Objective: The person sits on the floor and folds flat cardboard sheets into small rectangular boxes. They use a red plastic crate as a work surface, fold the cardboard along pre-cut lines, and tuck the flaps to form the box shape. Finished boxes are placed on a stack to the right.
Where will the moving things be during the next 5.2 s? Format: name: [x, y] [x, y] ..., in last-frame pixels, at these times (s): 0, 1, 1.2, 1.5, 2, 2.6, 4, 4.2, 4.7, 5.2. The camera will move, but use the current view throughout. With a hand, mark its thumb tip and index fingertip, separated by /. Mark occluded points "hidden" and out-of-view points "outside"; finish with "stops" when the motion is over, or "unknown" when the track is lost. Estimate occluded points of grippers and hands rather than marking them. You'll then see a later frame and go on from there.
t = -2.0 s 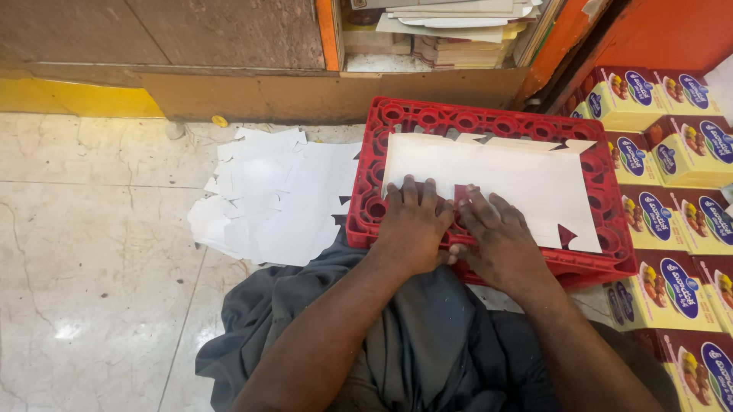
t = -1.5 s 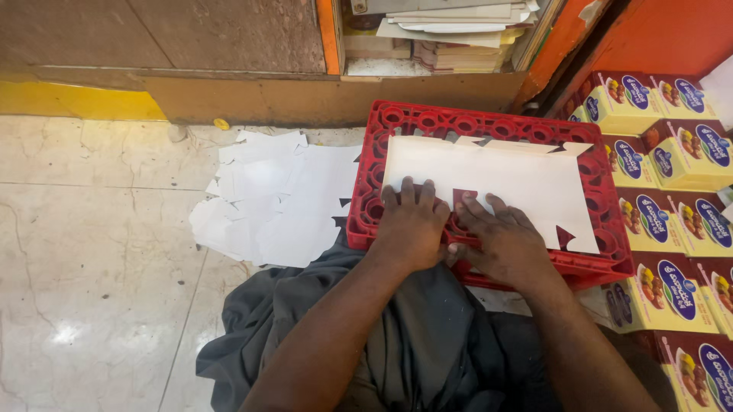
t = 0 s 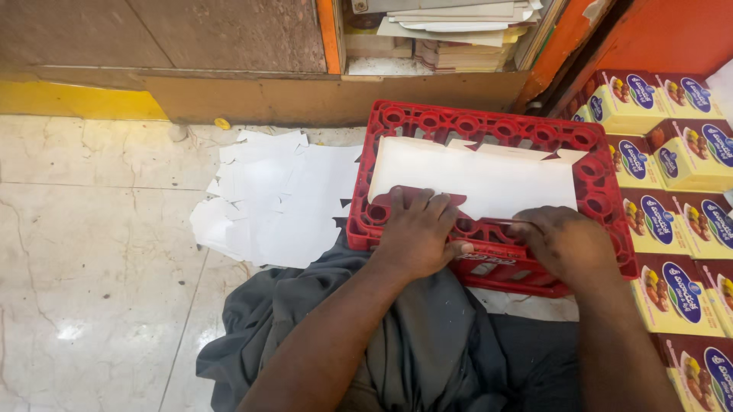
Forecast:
yellow and maroon cardboard sweet box with white inside: [474, 185] [469, 187] [471, 187] [468, 181] [437, 183] [434, 183] [452, 177] [446, 186] [431, 189] [424, 209]
left hand: [468, 253]/[450, 212] [466, 268]/[448, 212] [464, 263]/[450, 217] [463, 262]/[447, 214] [472, 261]/[463, 213] [470, 263]/[459, 216] [460, 222]/[445, 185] [408, 176]/[378, 149] [407, 174]/[361, 158] [398, 189]/[366, 172]
right hand: [516, 226]/[521, 218] [465, 251]/[472, 209] [482, 246]/[488, 210] [511, 242]/[522, 210] [485, 263]/[497, 211] [522, 220]/[528, 201] [480, 261]/[509, 245] [477, 258]/[493, 230] [425, 309]/[425, 262] [406, 331]/[404, 307]

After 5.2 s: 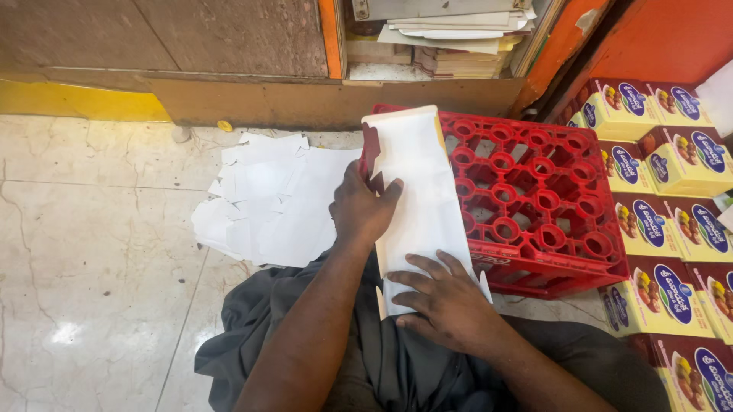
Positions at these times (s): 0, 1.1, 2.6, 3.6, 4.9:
yellow and maroon cardboard sweet box with white inside: [421, 208] [635, 146] [552, 171] [547, 184] [487, 170]
left hand: [396, 189]/[366, 172] [612, 273]/[601, 184] [499, 216]/[505, 186] [523, 211]/[530, 204] [451, 152]/[397, 110]
right hand: [400, 327]/[400, 304] [543, 183]/[584, 152] [597, 182]/[586, 164] [577, 176]/[563, 163] [545, 194]/[533, 191]

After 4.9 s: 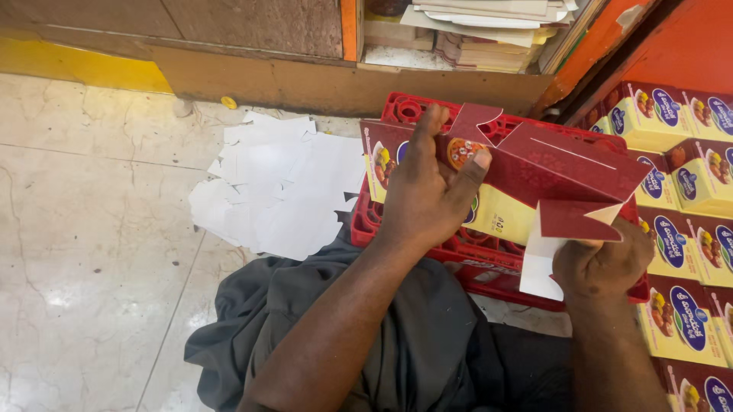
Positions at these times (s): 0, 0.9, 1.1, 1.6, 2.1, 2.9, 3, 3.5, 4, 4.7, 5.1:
yellow and maroon cardboard sweet box with white inside: [521, 183] [510, 187] [519, 165] [518, 165] [512, 209] [452, 230] [452, 233] [462, 246] [472, 247] [470, 255] [474, 146]
left hand: [485, 161]/[427, 107] [512, 179]/[497, 142] [521, 194]/[519, 159] [524, 209]/[528, 187] [500, 257]/[486, 246] [452, 188]/[446, 158] [450, 183]/[445, 159] [482, 202]/[487, 199] [486, 199]/[495, 195] [501, 210]/[503, 193] [541, 248]/[549, 205]
right hand: [585, 216]/[566, 208] [589, 203]/[579, 189] [571, 208]/[567, 198] [573, 214]/[573, 207] [606, 191]/[607, 184] [519, 221]/[515, 209] [518, 226]/[509, 214] [530, 226]/[517, 212] [538, 231]/[527, 213] [524, 222]/[518, 210] [554, 201]/[554, 177]

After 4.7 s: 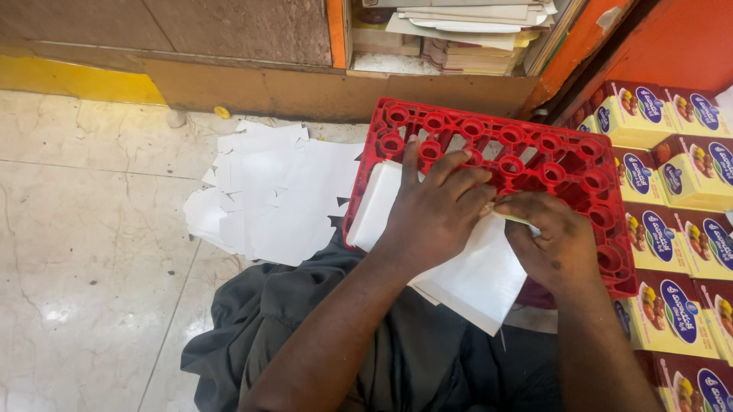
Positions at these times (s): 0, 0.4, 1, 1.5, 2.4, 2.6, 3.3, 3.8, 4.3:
yellow and maroon cardboard sweet box with white inside: [458, 254] [457, 148] [449, 149] [527, 154] [552, 148] [553, 145] [543, 134] [527, 129] [499, 146]
left hand: [485, 209]/[486, 192] [524, 244]/[529, 202] [488, 213]/[493, 193] [489, 237]/[483, 189] [464, 206]/[476, 175] [464, 210]/[475, 172] [470, 224]/[487, 185] [489, 238]/[498, 194] [436, 168]/[422, 147]
right hand: [509, 220]/[503, 208] [537, 198]/[536, 175] [518, 197]/[521, 180] [549, 189]/[535, 177] [503, 195]/[526, 177] [503, 198]/[529, 174] [495, 203]/[525, 176] [505, 201]/[534, 183] [553, 191]/[537, 163]

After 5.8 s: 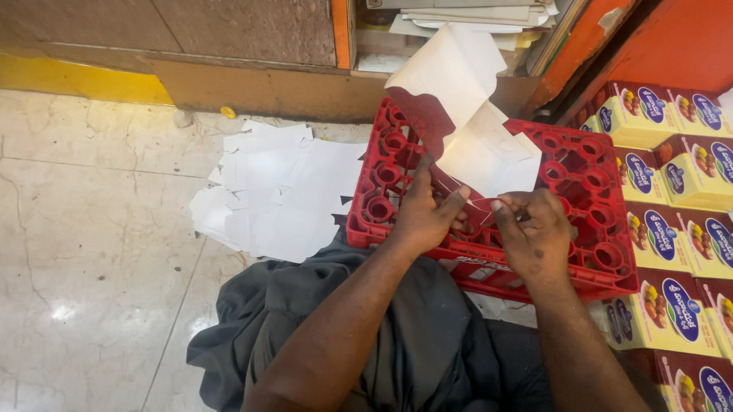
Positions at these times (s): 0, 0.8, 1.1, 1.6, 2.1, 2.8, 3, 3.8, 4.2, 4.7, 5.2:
yellow and maroon cardboard sweet box with white inside: [470, 137] [489, 136] [479, 138] [474, 155] [464, 153] [478, 146] [504, 144] [501, 139] [503, 138] [490, 155] [493, 179]
left hand: [467, 191]/[436, 153] [477, 198]/[444, 151] [471, 199]/[437, 164] [480, 203]/[459, 184] [417, 164]/[408, 174] [454, 181]/[436, 170] [494, 215]/[455, 158] [479, 203]/[473, 161] [476, 202]/[462, 155] [466, 184]/[453, 166] [482, 210]/[481, 193]
right hand: [496, 205]/[505, 205] [483, 212]/[489, 206] [489, 208]/[517, 186] [510, 195]/[524, 178] [487, 207]/[546, 171] [497, 204]/[558, 167] [503, 204]/[567, 164] [491, 205]/[549, 161] [485, 208]/[533, 174] [477, 216]/[485, 221] [562, 201]/[579, 176]

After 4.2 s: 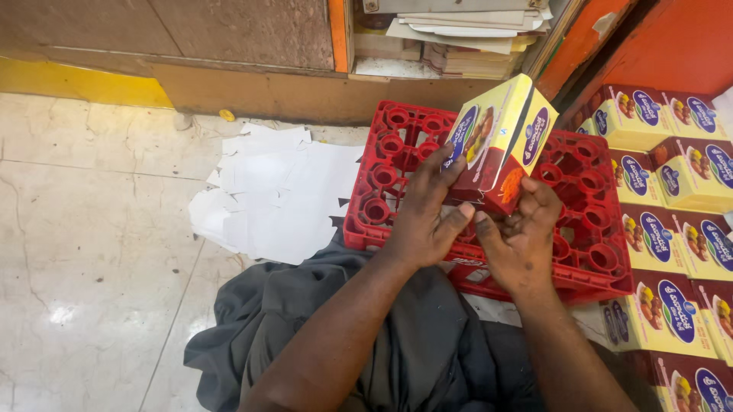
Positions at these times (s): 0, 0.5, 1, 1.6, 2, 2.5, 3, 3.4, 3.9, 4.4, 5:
yellow and maroon cardboard sweet box with white inside: [498, 143] [486, 160] [489, 183] [479, 181] [475, 178] [479, 173] [469, 206] [465, 216] [481, 207] [493, 198] [491, 196]
left hand: [473, 206]/[458, 160] [463, 189]/[449, 171] [479, 214]/[478, 197] [468, 211]/[465, 201] [464, 203]/[457, 195] [464, 204]/[443, 188] [471, 194]/[441, 159] [457, 209]/[456, 161] [470, 200]/[458, 162] [481, 226]/[472, 183] [464, 219]/[473, 202]
right hand: [481, 213]/[528, 178] [474, 220]/[482, 225] [558, 206]/[575, 181] [529, 208]/[526, 194] [514, 211]/[517, 193] [537, 197]/[532, 183] [481, 246]/[501, 180] [494, 253]/[500, 184] [489, 243]/[513, 179] [536, 227]/[529, 201] [521, 234]/[518, 204]

